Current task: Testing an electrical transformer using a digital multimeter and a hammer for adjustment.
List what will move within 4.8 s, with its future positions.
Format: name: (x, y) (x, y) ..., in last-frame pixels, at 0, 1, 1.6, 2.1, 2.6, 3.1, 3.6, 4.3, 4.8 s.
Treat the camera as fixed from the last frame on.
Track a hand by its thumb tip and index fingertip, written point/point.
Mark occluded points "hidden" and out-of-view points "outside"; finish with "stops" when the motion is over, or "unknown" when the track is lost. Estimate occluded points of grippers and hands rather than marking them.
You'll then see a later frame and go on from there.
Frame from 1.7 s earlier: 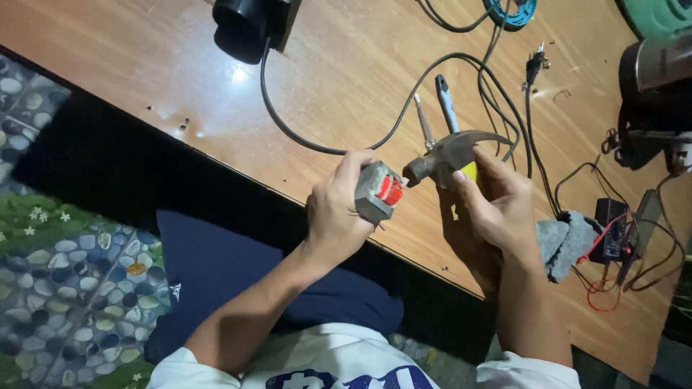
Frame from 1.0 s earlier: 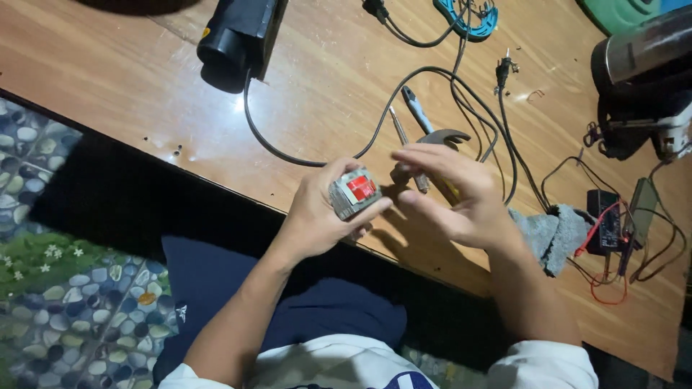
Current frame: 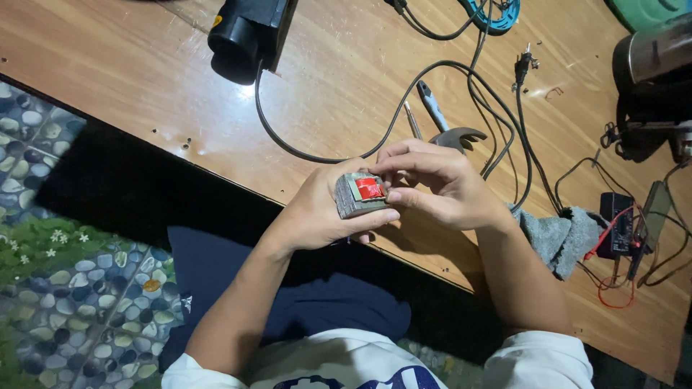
small gray and red transformer: (361, 194) (353, 187) (359, 191) (360, 194) (360, 192) (367, 196) (382, 197) stops
left hand: (395, 220)/(384, 190) (380, 214)/(376, 179) (383, 215)/(376, 183) (381, 219)/(374, 189) (382, 217)/(374, 188) (385, 218)/(370, 158) (412, 224)/(381, 168) (333, 232)/(325, 201) (293, 238)/(289, 232)
right hand: (390, 191)/(375, 168) (366, 216)/(359, 181) (375, 199)/(365, 176) (377, 194)/(372, 182) (379, 195)/(378, 191) (383, 206)/(380, 167) (406, 208)/(403, 186) (567, 187)/(576, 163) (599, 220)/(634, 220)

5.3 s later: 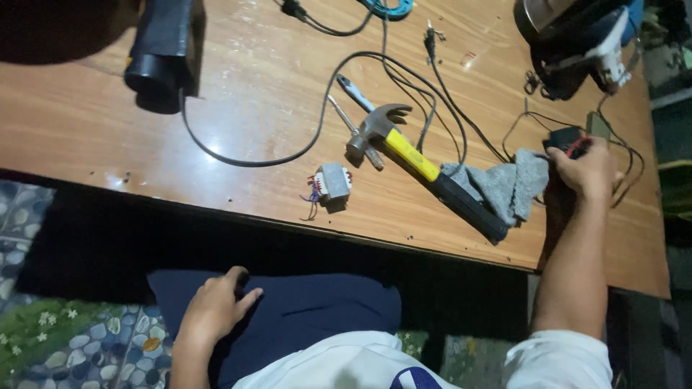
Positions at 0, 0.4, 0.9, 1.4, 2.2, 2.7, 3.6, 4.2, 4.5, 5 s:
black digital multimeter: (567, 144) (528, 76) (265, 82) (261, 87) (259, 87) (266, 84) (274, 94) (272, 102) (280, 107) (277, 104)
red test probe with lead: (553, 179) (553, 179) (553, 179) (553, 179) (553, 179) (553, 179) (553, 179) (553, 179) (313, 110) (357, 106)
left hand: (256, 294)/(242, 278) (241, 278)/(225, 286) (221, 266)/(215, 283) (215, 268)/(211, 281) (214, 264)/(208, 275) (212, 273)/(214, 281) (300, 143)/(214, 83) (306, 149)/(228, 86) (304, 152)/(225, 89) (301, 143)/(231, 71)
right hand: (551, 151)/(582, 147) (512, 102)/(534, 52) (261, 99)/(259, 54) (286, 95)/(278, 83) (271, 85)/(284, 86) (273, 86)/(290, 90) (277, 96)/(274, 87) (278, 104)/(272, 98) (284, 84)/(276, 75) (347, 52)/(345, 44)

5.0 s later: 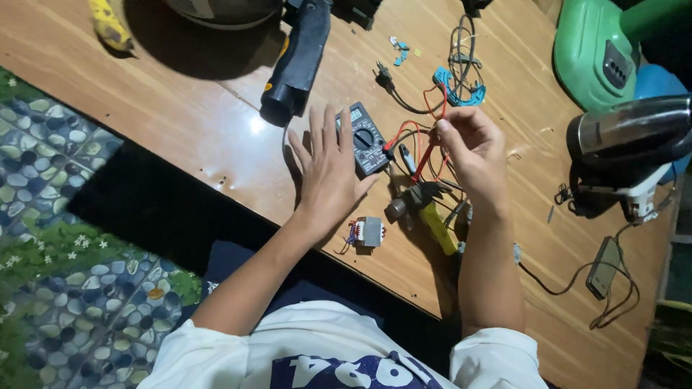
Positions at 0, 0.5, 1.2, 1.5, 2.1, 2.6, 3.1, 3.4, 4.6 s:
red test probe with lead: (425, 159) (445, 163) (393, 184) (392, 190) (388, 192) (377, 203) (371, 207) (367, 208) (360, 212)
black test probe with lead: hidden hidden (496, 202) (504, 219) (497, 194) (454, 229) (434, 244) (411, 256) (402, 253)
left hand: (375, 177)/(346, 108) (434, 185)/(413, 170) (369, 162)/(381, 183) (360, 165)/(370, 194) (354, 167)/(365, 194) (352, 183)/(362, 209) (346, 191)/(356, 216) (344, 193)/(354, 215) (339, 200)/(350, 220)
right hand: (442, 123)/(442, 116) (436, 170)/(442, 160) (484, 202)/(493, 189) (486, 213)/(497, 205) (483, 183)/(483, 181) (463, 226)/(458, 225) (437, 242)/(432, 242) (407, 252)/(407, 251) (396, 250)/(394, 246)

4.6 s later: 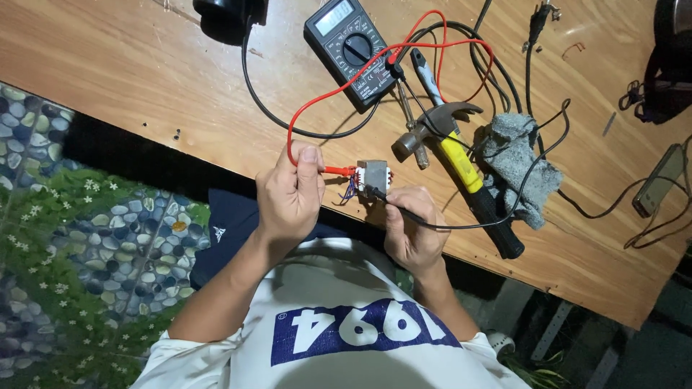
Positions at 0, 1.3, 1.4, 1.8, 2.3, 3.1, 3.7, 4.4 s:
red test probe with lead: (334, 171) (333, 172) (333, 172) (333, 173) (376, 168) (389, 169) stops
black test probe with lead: (397, 206) (394, 206) (395, 206) (396, 205) (433, 207) stops
left hand: (308, 151)/(327, 174) (306, 151)/(326, 174) (303, 152)/(325, 174) (302, 153)/(326, 174) (367, 146)/(377, 163) (381, 148)/(383, 164) stops
right hand: (389, 204)/(388, 198) (379, 196)/(377, 192) (377, 197)/(377, 191) (380, 198)/(378, 192) (431, 202)/(423, 197) (428, 200)/(423, 196) stops

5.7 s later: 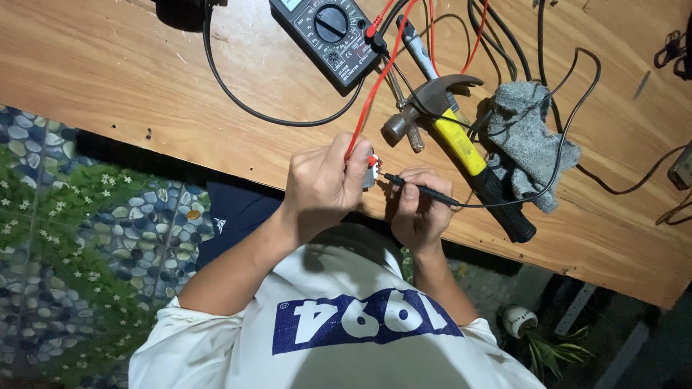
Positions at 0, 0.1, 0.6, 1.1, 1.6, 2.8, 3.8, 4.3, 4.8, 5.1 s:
small gray and red transformer: (370, 172) (370, 172) (370, 172) (370, 172) (370, 172) (370, 172) (370, 172) (370, 172) (370, 172) (351, 170)
red test probe with lead: (368, 160) (371, 160) (370, 159) (368, 159) (382, 158) (399, 104) (382, 116) (381, 117) (375, 107) (328, 111)
left hand: (364, 142)/(363, 158) (370, 142)/(370, 153) (402, 147)/(382, 153) (394, 144)/(381, 154) (404, 140)/(387, 153) (415, 98)/(388, 125) (404, 84)/(378, 114) (403, 83)/(381, 113) (397, 74)/(375, 110) (343, 69)/(338, 110)
right hand: (414, 183)/(408, 180) (414, 183)/(408, 182) (411, 183)/(406, 178) (411, 182)/(407, 177) (411, 182)/(406, 178) (411, 180)/(404, 177) (406, 183)/(409, 177) (406, 184)/(409, 178) (422, 192)/(409, 190) (324, 195)/(356, 142)

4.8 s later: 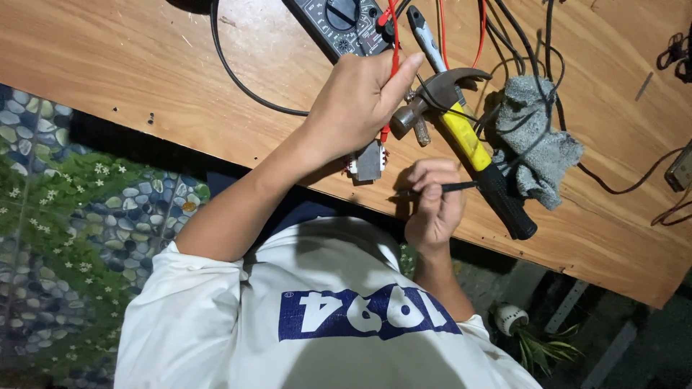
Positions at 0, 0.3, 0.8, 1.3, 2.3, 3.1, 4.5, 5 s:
small gray and red transformer: (368, 162) (357, 163) (377, 170) (387, 171) (361, 156) (369, 167) stops
red test probe with lead: (390, 97) (347, 97) (307, 112) (319, 118) (330, 131) (349, 159) (340, 166) (339, 166)
black test probe with lead: (441, 188) hidden hidden hidden hidden (464, 202) (424, 195) (424, 195)
left hand: (417, 63)/(389, 101) (367, 53)/(356, 97) (321, 70)/(318, 105) (333, 78)/(330, 116) (345, 93)/(339, 128) (375, 140)/(361, 167) (365, 144)/(355, 168) (365, 147)/(356, 170)
right hand: (433, 186)/(419, 184) (330, 186)/(367, 132) (367, 187)/(402, 147) (381, 184)/(413, 162) (350, 192)/(387, 163) (451, 199)/(449, 188) (426, 192)/(419, 187) (424, 190)/(418, 186)

